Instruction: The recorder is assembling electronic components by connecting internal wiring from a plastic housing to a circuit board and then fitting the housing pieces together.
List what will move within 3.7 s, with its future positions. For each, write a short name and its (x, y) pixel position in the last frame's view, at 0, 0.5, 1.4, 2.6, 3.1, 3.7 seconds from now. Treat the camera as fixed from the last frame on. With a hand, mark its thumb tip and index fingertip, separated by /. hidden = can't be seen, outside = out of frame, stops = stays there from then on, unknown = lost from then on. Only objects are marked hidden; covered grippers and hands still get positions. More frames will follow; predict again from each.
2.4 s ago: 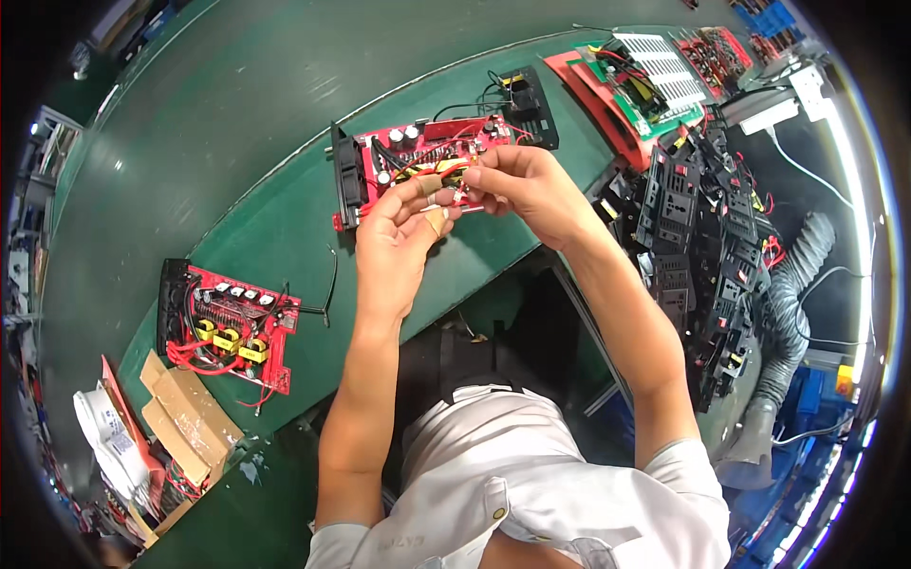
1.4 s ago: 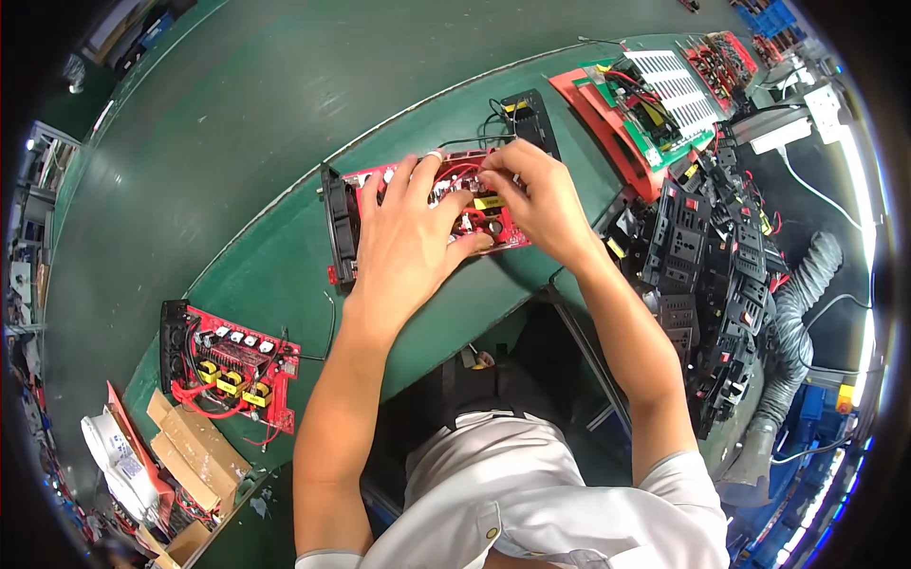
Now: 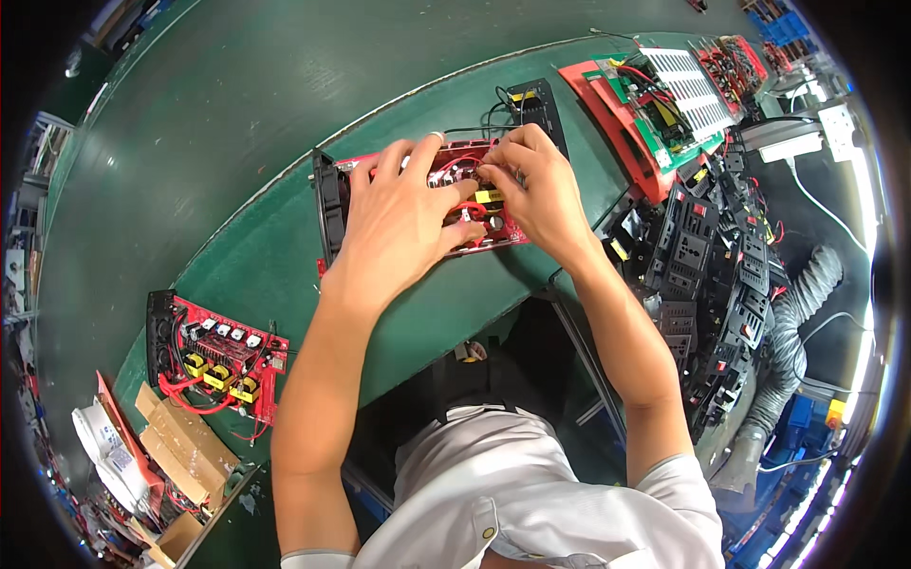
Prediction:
red circuit board assembly: (420, 199) (434, 219) (249, 142) stops
red circuit board assembly: (218, 361) (218, 361) (218, 361) (415, 195) (391, 236) (386, 239)
left hand: (473, 230)/(466, 186) (470, 219)/(461, 170) (208, 94)/(181, 66) (292, 185)/(287, 178) (306, 232)/(299, 233) (311, 244)/(260, 180)
right hand: (486, 169)/(491, 160) (489, 166)/(491, 153) (507, 255)/(505, 240) (531, 207)/(524, 166) (528, 218)/(524, 189) (525, 225)/(530, 187)

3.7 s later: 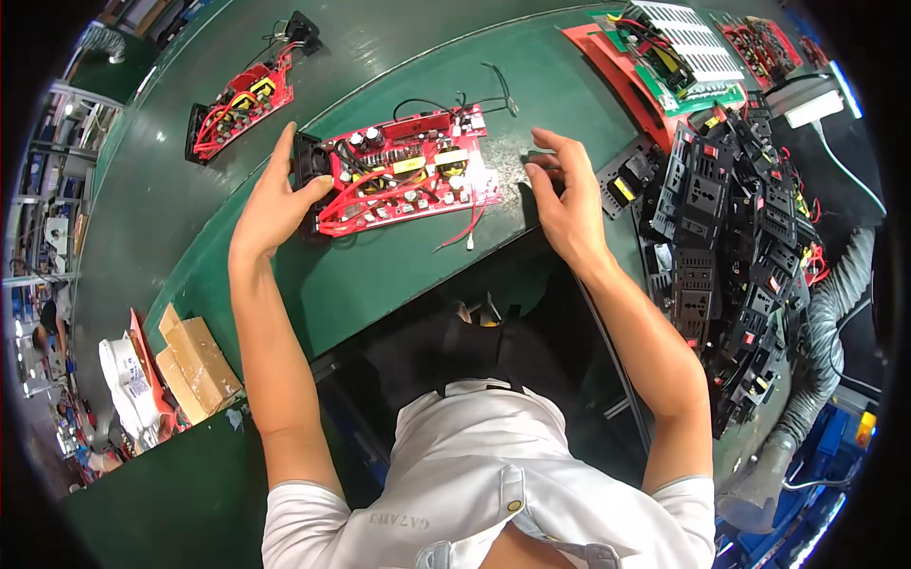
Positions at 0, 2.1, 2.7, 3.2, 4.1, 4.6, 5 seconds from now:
red circuit board assembly: (394, 174) (376, 191) stops
black plastic socket panel: hidden hidden hidden hidden (737, 111) (607, 134) (567, 110)
left hand: (331, 181)/(293, 130) (287, 178)/(248, 125) unknown
right hand: (532, 168)/(535, 132) (488, 247)/(496, 200) (489, 219)/(495, 168) (677, 172)/(707, 132) (735, 106)/(746, 68) (632, 90)/(608, 46) (659, 89)/(576, 60)

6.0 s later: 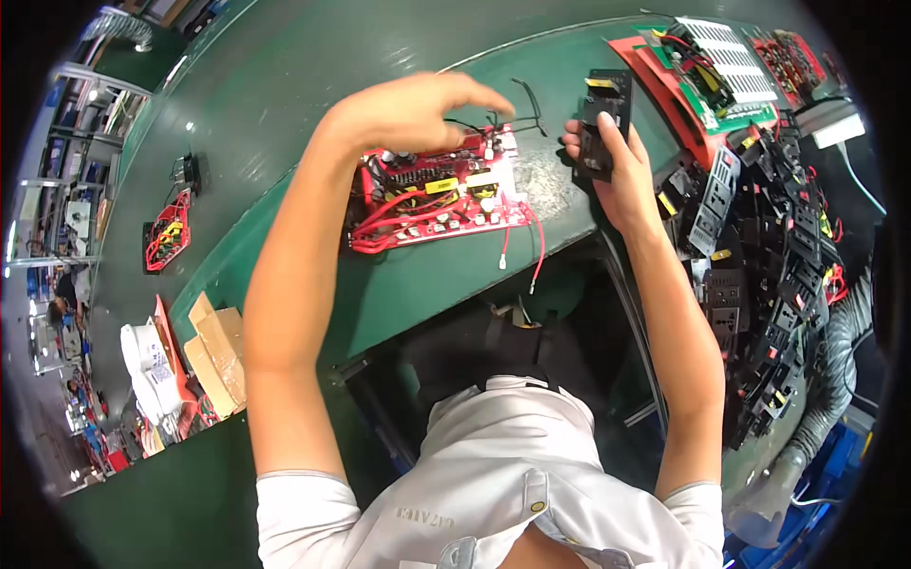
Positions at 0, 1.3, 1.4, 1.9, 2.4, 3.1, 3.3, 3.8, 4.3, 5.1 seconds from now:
black plastic socket panel: (605, 124) (597, 120) (591, 120) (570, 116) (565, 116) (562, 119) stops
left hand: (464, 137)/(508, 110) (525, 124)/(534, 118) (523, 111)/(531, 101) (524, 112)/(536, 104) (525, 111)/(534, 102) (492, 50)/(483, 37) (513, 45)/(512, 44) (514, 58)/(518, 67) (521, 99)/(520, 104) (520, 97)/(520, 99)
right hand: (603, 115)/(587, 112) (601, 117)/(586, 106) (596, 120)/(584, 102) (571, 125)/(554, 103) (555, 127)/(558, 96) (551, 137)/(562, 101) (549, 139)/(564, 99) (550, 138)/(558, 101) (556, 135)/(553, 99) (554, 131)/(548, 99)

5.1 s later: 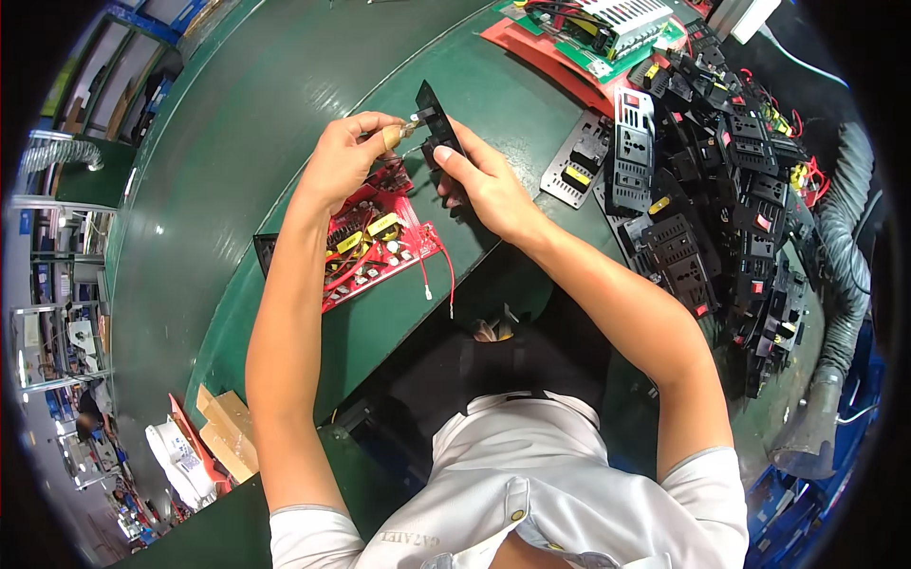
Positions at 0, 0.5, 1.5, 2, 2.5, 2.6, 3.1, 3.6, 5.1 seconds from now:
black plastic socket panel: (438, 137) (437, 135) (435, 139) (434, 144) (449, 135) (451, 134) (450, 136) (418, 133) (415, 151)
left hand: (400, 130)/(405, 130) (399, 131)/(405, 132) (398, 131)/(407, 130) (403, 131)/(407, 133) (339, 142)/(336, 108) (350, 154)/(353, 127) (382, 187)/(388, 172) (389, 181)/(393, 165) (359, 155)/(361, 140)
right hand: (435, 151)/(428, 120) (435, 152)/(427, 122) (433, 160)/(431, 122) (426, 164)/(430, 118) (440, 146)/(435, 125) (442, 146)/(436, 129) (439, 136)/(431, 139) (405, 150)/(410, 123) (400, 183)/(394, 111)

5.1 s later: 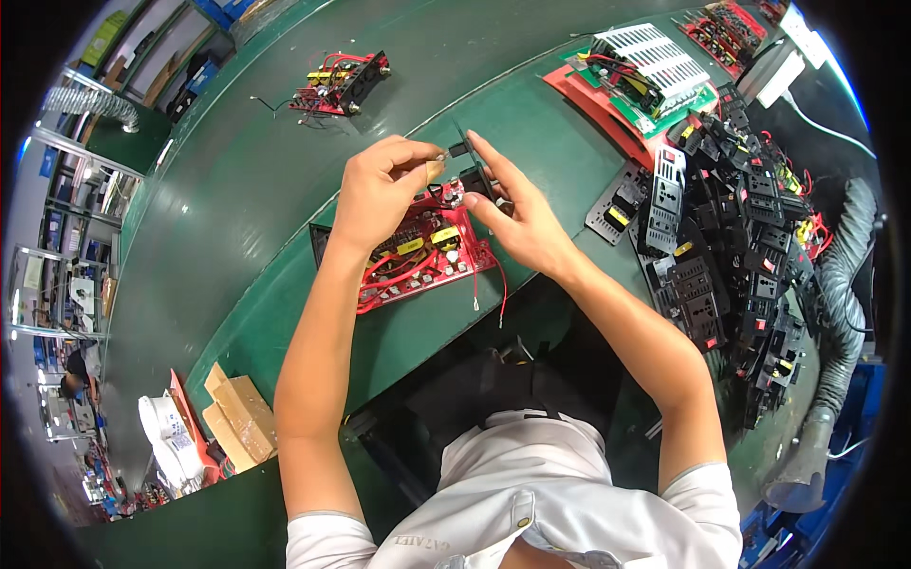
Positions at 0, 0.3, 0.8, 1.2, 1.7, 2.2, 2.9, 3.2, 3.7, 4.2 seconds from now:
black plastic socket panel: (480, 174) (475, 167) (478, 171) (492, 176) (519, 175) (500, 161) (512, 175) (504, 171) stops
red circuit board assembly: (340, 85) (340, 85) (340, 85) (340, 85) (295, 120) (232, 219) (274, 329) (270, 338) stops
left hand: (433, 167)/(436, 154) (429, 164)/(432, 151) (434, 164)/(435, 155) (454, 168)/(448, 154) (314, 135)/(306, 119) (246, 266)/(227, 244) (284, 374)/(246, 347) (317, 259)/(305, 225) (485, 235)/(513, 205) (493, 223)/(494, 165)
right hand: (467, 200)/(471, 133) (465, 199)/(469, 129) (470, 201)/(474, 133) (478, 197)/(482, 134) (506, 189)/(514, 143) (496, 165)/(496, 135) (502, 164)/(525, 116) (503, 329)/(459, 292) (512, 289)/(509, 280) (500, 205)/(477, 186)

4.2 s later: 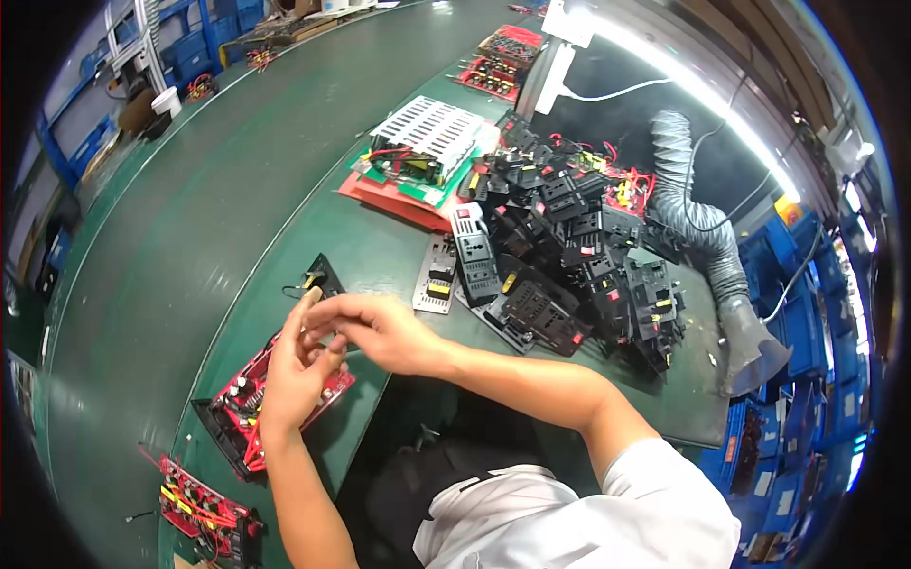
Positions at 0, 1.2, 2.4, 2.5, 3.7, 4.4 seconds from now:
left hand: (337, 343)/(319, 292) (329, 332)/(327, 322) (318, 339)/(320, 327) (318, 339)/(319, 327) (324, 337)/(321, 326) (310, 334)/(312, 323)
right hand: (335, 326)/(310, 318) (345, 336)/(348, 307) (342, 320)/(331, 295) (342, 320)/(331, 296) (343, 324)/(331, 295) (344, 313)/(335, 289)

